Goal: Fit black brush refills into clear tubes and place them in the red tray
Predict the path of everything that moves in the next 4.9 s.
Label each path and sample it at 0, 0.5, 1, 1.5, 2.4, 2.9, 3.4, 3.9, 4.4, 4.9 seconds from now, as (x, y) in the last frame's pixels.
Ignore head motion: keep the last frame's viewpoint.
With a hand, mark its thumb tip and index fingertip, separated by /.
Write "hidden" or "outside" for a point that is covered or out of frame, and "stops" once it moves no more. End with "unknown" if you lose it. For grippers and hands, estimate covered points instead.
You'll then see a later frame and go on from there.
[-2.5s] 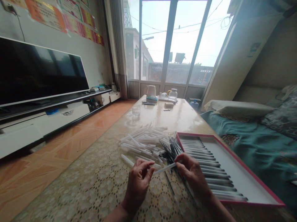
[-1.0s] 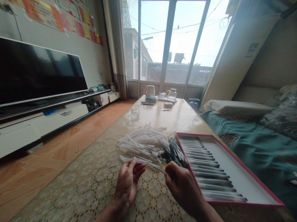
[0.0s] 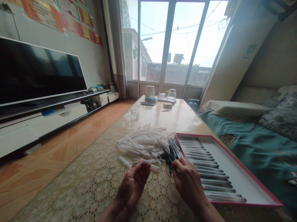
clear plastic tube: (143, 162) (145, 165) (146, 166) (146, 166) (147, 166) (148, 167) (147, 167) (147, 167) (148, 168) (149, 169)
left hand: (142, 165)/(141, 162) (146, 166)/(144, 164) (148, 166)/(145, 164) (150, 166)/(147, 165) (150, 166)/(148, 166) (150, 166)/(149, 167) (150, 166)/(149, 166) (151, 166)/(149, 166) (152, 167)/(151, 167) (158, 171)/(157, 169)
right hand: (175, 168)/(174, 172) (175, 173)/(169, 174) (162, 170)/(163, 170) (162, 170)/(162, 172) (162, 169)/(163, 175) (164, 168)/(165, 180) (164, 167)/(164, 178) (163, 169)/(164, 177) (164, 168)/(166, 181) (161, 174)/(159, 176)

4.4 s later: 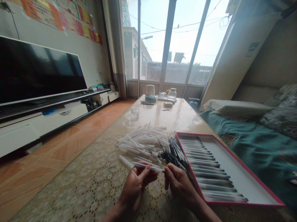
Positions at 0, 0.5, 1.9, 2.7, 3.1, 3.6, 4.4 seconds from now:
clear plastic tube: (148, 167) (149, 168) (160, 163) (155, 170) (157, 173) (160, 176) (193, 141)
left hand: (152, 167)/(151, 167) (158, 171)/(157, 169) (143, 159)/(142, 156) (149, 163)/(147, 168) (154, 168)/(150, 174) (157, 171)/(154, 177) (154, 167)/(152, 166)
right hand: (165, 167)/(167, 181) (162, 173)/(159, 175) (167, 173)/(165, 171) (167, 176)/(165, 178) (165, 175)/(166, 179) (167, 177)/(168, 185) (199, 146)/(195, 147)

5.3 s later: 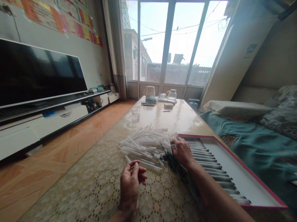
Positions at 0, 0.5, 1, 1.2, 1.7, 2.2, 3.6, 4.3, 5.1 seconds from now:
clear plastic tube: (168, 142) (170, 146) (153, 168) (150, 167) (146, 168) (132, 163) (149, 167) (150, 169) (151, 169)
black brush refill: hidden hidden hidden hidden (176, 161) (161, 165) hidden hidden hidden
left hand: (141, 162)/(139, 162) (149, 166)/(149, 167) (155, 170)/(154, 166) (150, 167)/(151, 166) (146, 165)/(147, 168) (135, 162)/(137, 163) (149, 168)/(150, 168) (151, 168)/(151, 168) (153, 169)/(153, 168)
right hand: (173, 146)/(171, 146) (179, 149)/(179, 151) (170, 171)/(169, 172) (177, 166)/(174, 166) (182, 166)/(181, 170) (176, 172)/(172, 172) (173, 169)/(168, 167) (167, 174)/(166, 173) (167, 173)/(167, 175)

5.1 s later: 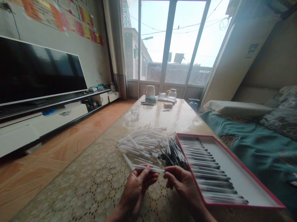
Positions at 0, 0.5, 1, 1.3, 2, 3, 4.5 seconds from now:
clear plastic tube: (148, 168) (149, 168) (149, 169) (149, 169) (149, 169) (150, 170) (168, 161)
left hand: (151, 168)/(150, 167) (151, 167)/(150, 168) (152, 168)/(151, 168) (152, 168)/(151, 168) (152, 168)/(152, 168) (153, 168)/(153, 168) (146, 159)/(152, 159)
right hand: (164, 173)/(165, 174) (167, 170)/(165, 177) (166, 172)/(166, 178) (167, 171)/(166, 178) (167, 171)/(167, 180) (167, 172)/(168, 183) (175, 172)/(171, 169)

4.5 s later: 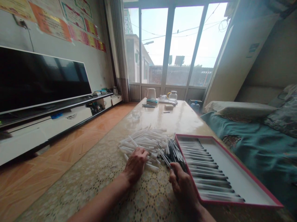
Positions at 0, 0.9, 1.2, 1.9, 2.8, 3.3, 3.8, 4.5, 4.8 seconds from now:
clear plastic tube: (166, 160) (156, 174) (155, 175) (156, 178) (190, 142) (189, 144) hidden hidden hidden
clear plastic tube: hidden (144, 167) (144, 167) (144, 167) (144, 167) (144, 167) (143, 167) (139, 167) (138, 165)
left hand: (146, 159)/(151, 158) (144, 169)/(144, 171) (147, 170)/(146, 173) (150, 175)/(150, 177) (141, 163)/(141, 162) (140, 163)/(141, 162) (136, 163)/(135, 165) (143, 167)/(144, 167) (142, 166)/(142, 166)
right hand: (172, 170)/(168, 168) (166, 180)/(168, 184) (165, 180)/(165, 183) (163, 180)/(166, 188) (196, 147)/(194, 148) (194, 144)/(191, 146) (159, 174)/(157, 176) (175, 165)/(173, 168) (177, 165)/(176, 168)

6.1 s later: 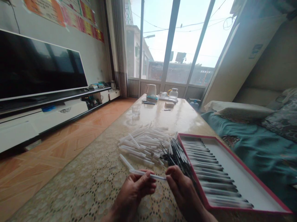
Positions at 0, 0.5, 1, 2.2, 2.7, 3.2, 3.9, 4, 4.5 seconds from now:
clear plastic tube: (148, 175) (143, 170) (144, 171) (145, 172) (146, 173) (146, 173) (146, 173) (146, 173) (148, 175)
left hand: (149, 173)/(151, 174) (143, 170)/(145, 169) (147, 171)/(147, 171) (148, 172)/(149, 172) (148, 171)/(150, 172) (149, 171)/(151, 172) (148, 171)/(150, 172) (149, 172)/(150, 172) (151, 173)/(151, 173)
right hand: (170, 177)/(167, 179) (179, 172)/(173, 173) (169, 175)/(170, 178) (165, 175)/(164, 180) (163, 177)/(163, 179) (165, 175)/(165, 184) (165, 176)/(165, 182) (165, 176)/(165, 186) (165, 173)/(166, 190)

